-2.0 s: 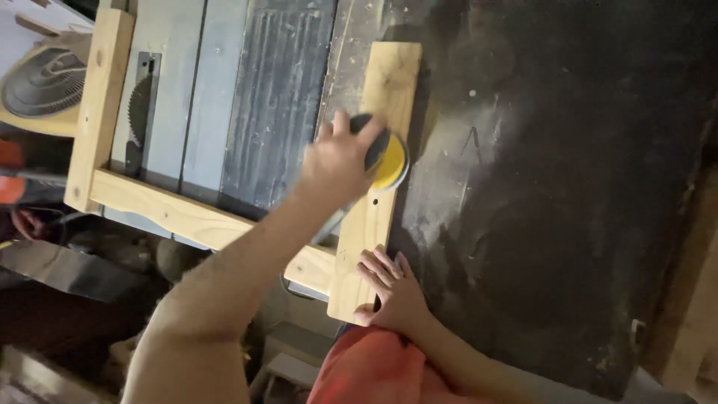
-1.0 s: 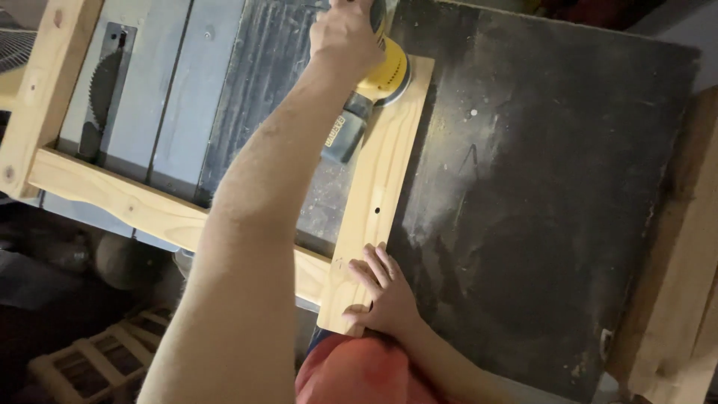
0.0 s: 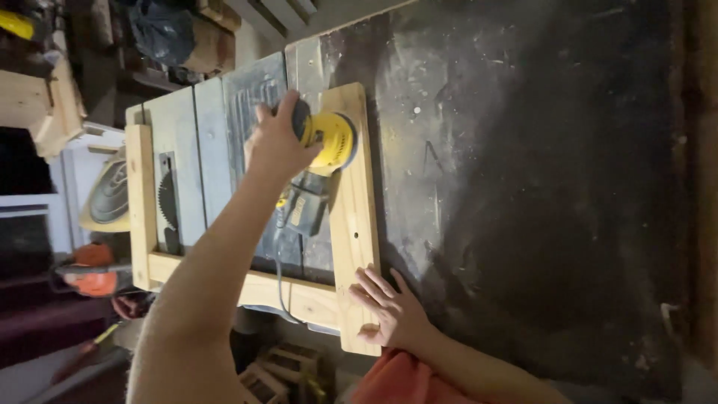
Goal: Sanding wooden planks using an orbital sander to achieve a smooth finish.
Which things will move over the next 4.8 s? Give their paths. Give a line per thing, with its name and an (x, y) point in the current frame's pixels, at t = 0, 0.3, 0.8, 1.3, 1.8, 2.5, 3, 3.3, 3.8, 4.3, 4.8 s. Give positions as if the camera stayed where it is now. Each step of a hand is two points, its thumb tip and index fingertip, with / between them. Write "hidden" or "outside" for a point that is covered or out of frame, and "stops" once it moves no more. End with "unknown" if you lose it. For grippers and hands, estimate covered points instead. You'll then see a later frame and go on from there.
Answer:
yellow orbital sander: (320, 144) (316, 123) (317, 119) (325, 103) (312, 111) (304, 167) (290, 244) (209, 334) (169, 394) outside outside
wooden plank frame: (353, 238) (350, 238) (350, 238) (349, 238) (349, 237) (352, 236) (351, 242) (366, 250) (379, 286) (359, 317) (350, 327)
left hand: (316, 147)/(300, 97) (312, 117)/(288, 69) (314, 117)/(287, 63) (319, 101)/(298, 47) (306, 105)/(279, 51) (300, 173)/(272, 119) (303, 266)/(275, 215) (227, 350)/(178, 319) (180, 400)/(140, 387) outside outside
right hand: (362, 331)/(352, 289) (361, 333)/(350, 290) (359, 332)/(350, 290) (359, 333)/(349, 290) (360, 331)/(350, 288) (361, 325)/(352, 287) (390, 310)/(359, 264) (369, 245)/(349, 239) (401, 291)/(361, 265) (387, 338)/(337, 297) (384, 343)/(327, 301)

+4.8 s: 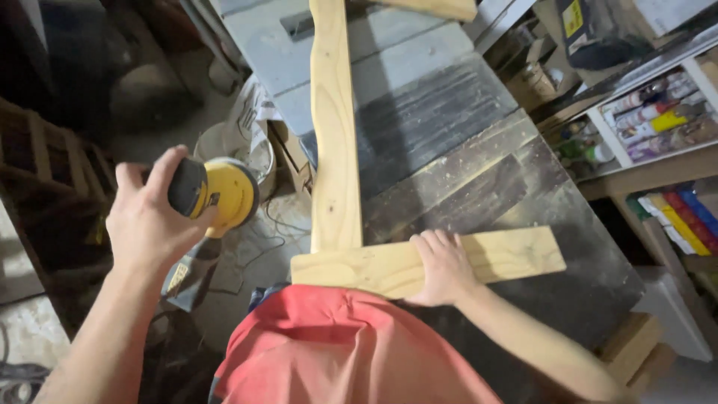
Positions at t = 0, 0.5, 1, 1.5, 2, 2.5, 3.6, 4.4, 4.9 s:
yellow orbital sander: (211, 198) (207, 182) (193, 178) (218, 161) (189, 171) (231, 232) (321, 321) (354, 319) (351, 319)
wooden plank frame: (398, 267) (402, 263) (413, 271) (370, 224) (319, 188) (337, 190) (358, 193) (347, 195) (346, 196)
left hand: (211, 212)/(183, 150) (205, 195)/(179, 136) (195, 189)/(167, 129) (218, 174)/(197, 120) (193, 184)/(162, 144) (243, 250)/(198, 218) (329, 338)/(300, 296) (357, 335)/(323, 297) (355, 331)/(322, 297)
right hand: (405, 299)/(414, 240) (412, 295)/(422, 237) (415, 295)/(438, 252) (361, 255)/(398, 220) (314, 221)/(343, 191) (344, 206)/(345, 171) (386, 233)/(385, 203) (380, 229)/(373, 203) (380, 231)/(373, 205)

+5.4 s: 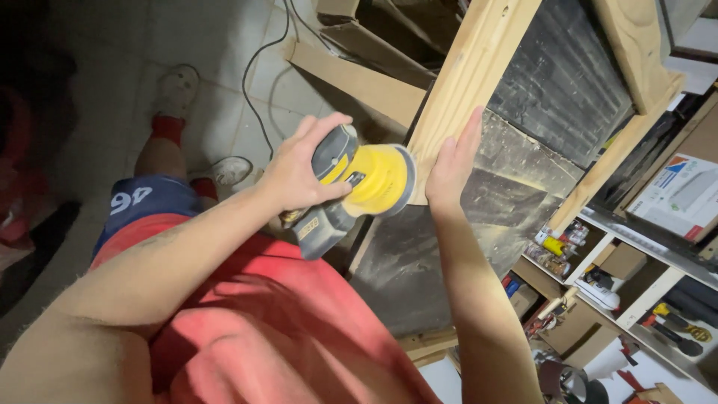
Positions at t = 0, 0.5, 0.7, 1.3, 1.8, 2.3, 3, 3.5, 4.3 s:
yellow orbital sander: (359, 177) (358, 184) (363, 179) (365, 172) (364, 181) (354, 205) (354, 204) (355, 197) (366, 182)
wooden plank frame: (476, 70) (476, 71) (477, 69) (476, 71) (475, 74) (476, 76) (476, 83) (473, 85) (479, 79)
left hand: (350, 193)/(349, 119) (347, 200)/(351, 128) (352, 197)/(352, 122) (354, 191)/(357, 117) (351, 202)/(351, 129) (342, 226)/(344, 160) (340, 225)/(340, 161) (345, 219)/(339, 155) (354, 202)/(347, 135)

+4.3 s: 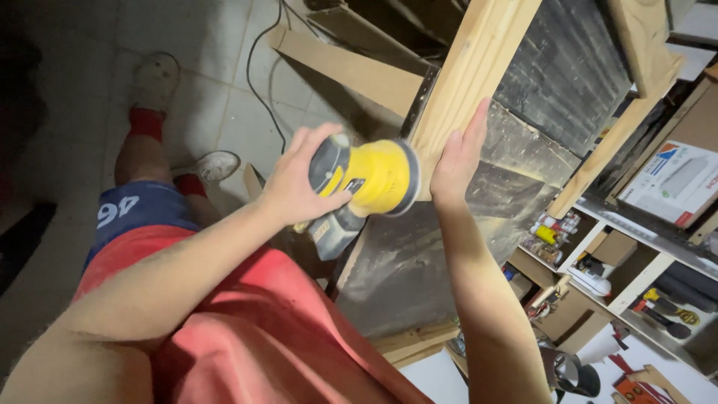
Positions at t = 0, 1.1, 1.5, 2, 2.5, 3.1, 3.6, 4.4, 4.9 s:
yellow orbital sander: (361, 177) (369, 164) (423, 166) (384, 170) (347, 186) (351, 173) (354, 183) (288, 79) (440, 158)
wooden plank frame: (479, 65) (475, 71) (483, 62) (476, 62) (477, 57) (479, 61) (479, 66) (478, 112) (478, 112)
left hand: (350, 199)/(340, 127) (352, 181)/(352, 113) (407, 197)/(475, 165) (369, 199)/(392, 132) (336, 206)/(329, 134) (339, 196)/(334, 122) (343, 203)/(336, 131) (250, 133)/(289, 8) (396, 179)/(477, 131)
right hand: (463, 134)/(491, 101) (465, 124)/(484, 94) (467, 122)/(481, 94) (466, 124)/(486, 94) (470, 128)/(489, 99) (471, 129)/(492, 101) (473, 132)/(491, 101) (553, 370)/(552, 339) outside

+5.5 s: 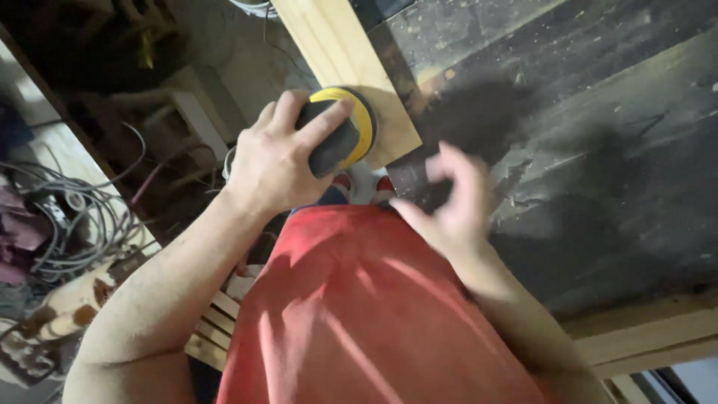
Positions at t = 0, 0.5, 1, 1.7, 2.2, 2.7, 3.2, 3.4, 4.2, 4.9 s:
yellow orbital sander: (334, 132) (361, 121) (348, 118) (358, 121) (364, 103) (357, 105) (355, 115) (370, 143) (359, 144) (374, 123)
wooden plank frame: (328, 39) outside outside outside outside outside outside outside (299, 9) (299, 6)
left hand: (329, 166)/(345, 105) (344, 163)/(381, 96) (333, 154)/(369, 88) (339, 155)/(376, 88) (344, 141)/(376, 73) (336, 142)/(367, 73) (341, 154)/(369, 86) (349, 182)/(386, 120) (342, 179)/(374, 117) (359, 165)/(387, 89)
right hand: (406, 211)/(443, 169) (369, 173)/(418, 136) (366, 176)/(410, 141) (365, 174)/(410, 141) (365, 178)/(409, 141) (366, 180)/(408, 141) (363, 179)/(411, 139) (365, 175)/(416, 136) stops

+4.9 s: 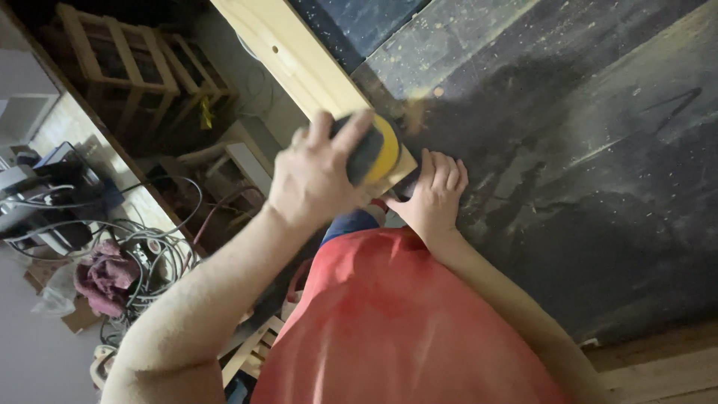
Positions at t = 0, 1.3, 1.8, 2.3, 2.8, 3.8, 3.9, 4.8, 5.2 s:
yellow orbital sander: (363, 149) (346, 159) (339, 146) (348, 131) (368, 140) (343, 161) (355, 170) (368, 153) (349, 159)
left hand: (359, 189)/(369, 116) (342, 195)/(349, 130) (333, 180)/(337, 113) (344, 171)/(348, 96) (369, 184)/(375, 104) (337, 198)/(342, 130) (348, 213)/(361, 144) (368, 197)/(380, 123) (343, 199)/(352, 130)

